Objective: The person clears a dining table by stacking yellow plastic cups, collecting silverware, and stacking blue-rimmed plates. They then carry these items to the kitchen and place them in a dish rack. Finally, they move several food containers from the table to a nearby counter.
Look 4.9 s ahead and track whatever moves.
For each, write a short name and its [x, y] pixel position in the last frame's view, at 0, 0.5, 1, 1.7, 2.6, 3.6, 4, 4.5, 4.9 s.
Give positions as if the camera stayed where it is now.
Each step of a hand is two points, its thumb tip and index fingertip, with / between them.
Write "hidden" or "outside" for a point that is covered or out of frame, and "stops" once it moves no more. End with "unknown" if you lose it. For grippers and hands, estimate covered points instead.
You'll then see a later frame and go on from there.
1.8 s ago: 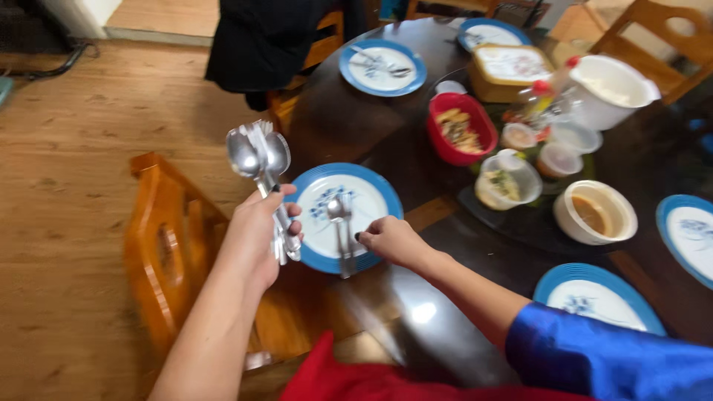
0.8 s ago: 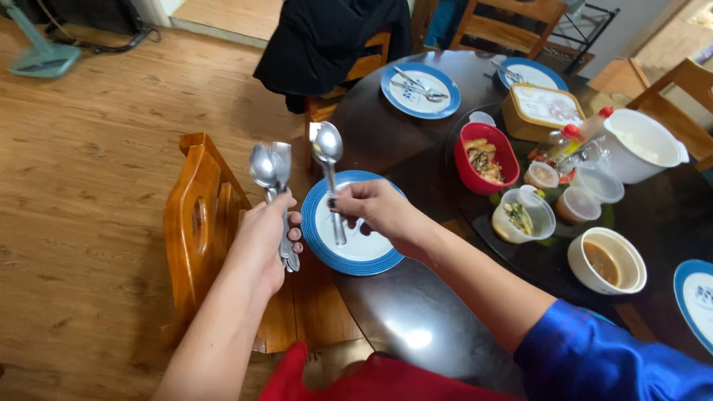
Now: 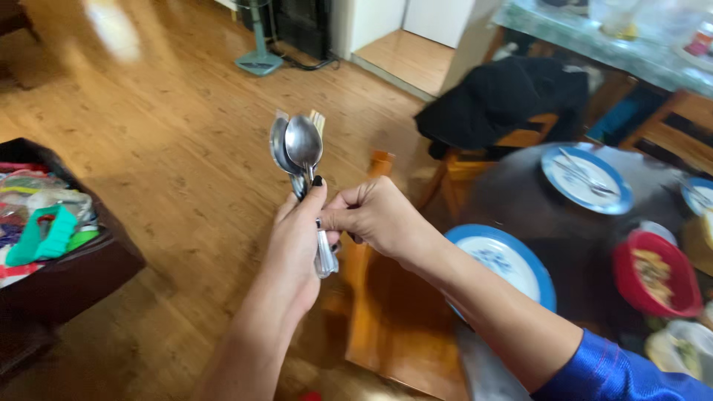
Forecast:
bunch of metal spoons and forks: [308, 184] [168, 114] [227, 42] [390, 6] [620, 107] outside [700, 215] [682, 203] [702, 206]
metal spoon and fork pair: [585, 177] [585, 177] [585, 177] [585, 177] [585, 177] [600, 239] [614, 227] [661, 218] hidden
left hand: [316, 184]/[324, 196] [179, 111]/[185, 123] [230, 44]/[238, 59] [392, 4]/[389, 16] [596, 104]/[573, 117] [606, 217]/[601, 216] [626, 209]/[622, 213] [669, 196]/[659, 196] [682, 197]/[667, 195]
right hand: [317, 216]/[324, 231] [206, 111]/[201, 125] [230, 34]/[218, 44] [395, 4]/[380, 5] [626, 104]/[620, 105] outside/[712, 202] [698, 213]/[690, 209] [680, 201]/[676, 199] [706, 205]/[698, 198]

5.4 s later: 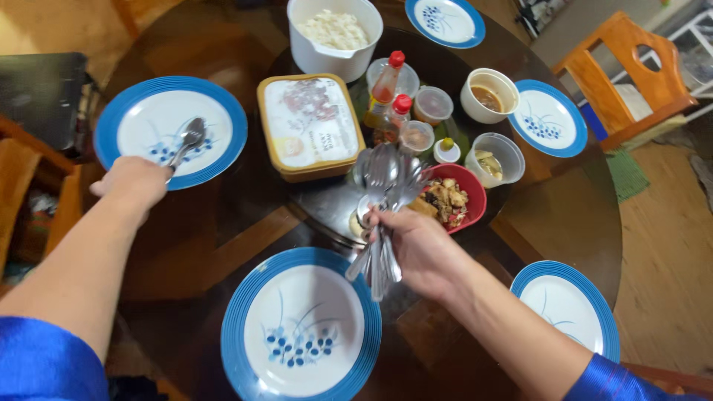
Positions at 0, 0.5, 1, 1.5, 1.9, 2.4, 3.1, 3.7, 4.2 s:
bunch of metal spoons and forks: [380, 215] [391, 222] [361, 202] [430, 228] [620, 318] outside outside outside outside
metal spoon and fork pair: [182, 150] [203, 155] [245, 150] [441, 251] hidden hidden hidden hidden hidden
left hand: [169, 172]/[154, 177] [186, 179]/[171, 182] [246, 177]/[250, 174] [417, 255]/[406, 253] [627, 357]/[600, 329] outside outside outside outside
right hand: [379, 206]/[372, 216] [384, 220]/[374, 225] [358, 199]/[347, 204] [435, 226]/[392, 221] [619, 319]/[592, 310] outside outside outside outside

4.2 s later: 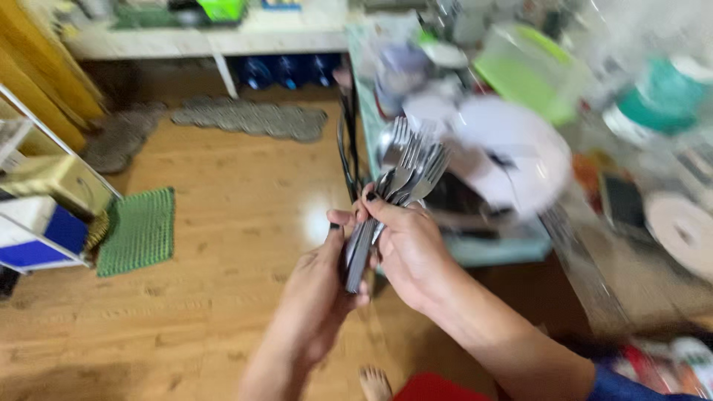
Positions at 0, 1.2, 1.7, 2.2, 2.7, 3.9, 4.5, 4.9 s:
bunch of metal spoons and forks: [384, 198] outside outside outside outside outside outside outside
left hand: [339, 225]/[367, 238] outside/[329, 3] outside [414, 22]/[419, 28] [427, 21]/[435, 27] [427, 15]/[439, 19] [427, 19]/[436, 21] [434, 19]/[436, 23]
right hand: [371, 193]/[368, 203] outside outside outside [446, 8]/[448, 13] [444, 4]/[446, 10] [431, 12]/[441, 14] [436, 10]/[451, 6]

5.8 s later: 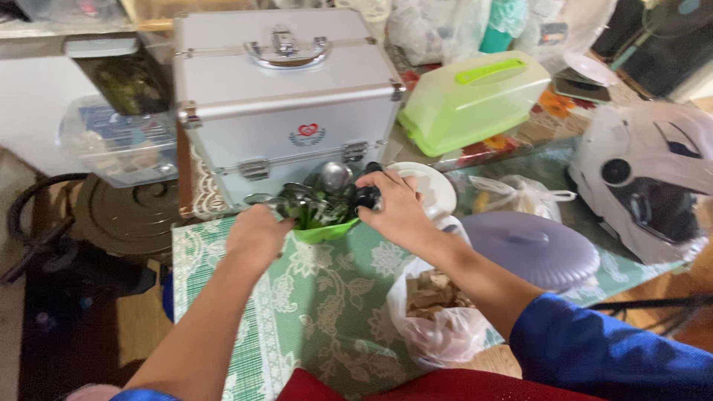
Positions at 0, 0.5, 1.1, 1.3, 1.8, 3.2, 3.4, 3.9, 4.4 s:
left hand: [293, 225]/[274, 236] [368, 240]/[370, 248] outside outside outside outside outside outside outside
right hand: [362, 215]/[361, 187] [448, 275]/[454, 249] outside outside outside outside outside outside unknown

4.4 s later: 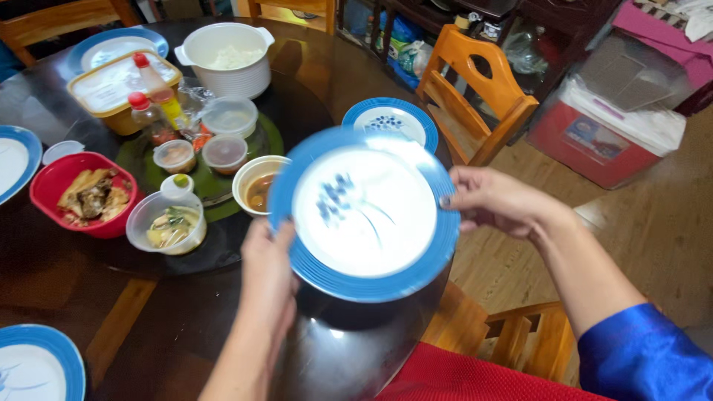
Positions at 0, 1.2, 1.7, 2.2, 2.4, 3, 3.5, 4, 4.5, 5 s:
blue-rimmed floral plate: [363, 213] [210, 163] [220, 183] [231, 217] hidden hidden hidden hidden hidden hidden
blue-rimmed floral plate: [390, 125] [400, 130] [338, 82] [247, 208] [216, 224] [170, 278] [132, 255] [159, 246] [137, 301] [56, 357]
blue-rimmed floral plate: [22, 381] [22, 381] [22, 381] [22, 381] [22, 381] [22, 381] [75, 369] outside outside outside
left hand: [290, 220]/[296, 222] [119, 203]/[141, 189] [109, 218]/[140, 205] [56, 244]/[125, 221] [12, 278]/[89, 241] outside/[61, 386] outside outside outside outside
right hand: [444, 197]/[444, 195] [423, 147]/[420, 152] [418, 78]/[398, 85] [336, 133]/[323, 145] [303, 152]/[286, 141] [229, 197]/[214, 188] [202, 195]/[197, 193] [217, 206]/[212, 202] [153, 196]/[132, 212] [72, 249]/[53, 275]

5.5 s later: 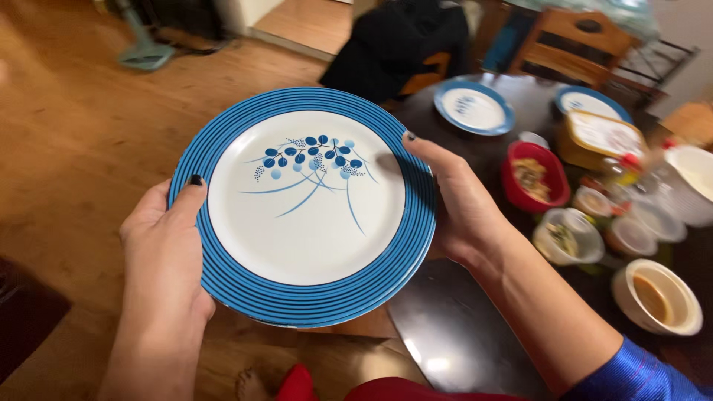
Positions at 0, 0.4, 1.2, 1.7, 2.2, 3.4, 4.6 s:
blue-rimmed floral plate: [303, 205] [112, 197] [72, 83] [163, 8] outside [476, 35] hidden
blue-rimmed floral plate: [474, 107] [474, 107] [474, 107] [474, 107] [474, 107] [474, 107] [513, 47]
left hand: [194, 182]/[204, 171] outside outside/[8, 67] outside outside [466, 8]/[471, 15] [511, 19]/[509, 31]
right hand: [409, 141]/[379, 152] [189, 130]/[180, 129] [130, 50]/[127, 52] outside [376, 12]/[369, 18] [507, 164]/[501, 171] [547, 74]/[540, 89]

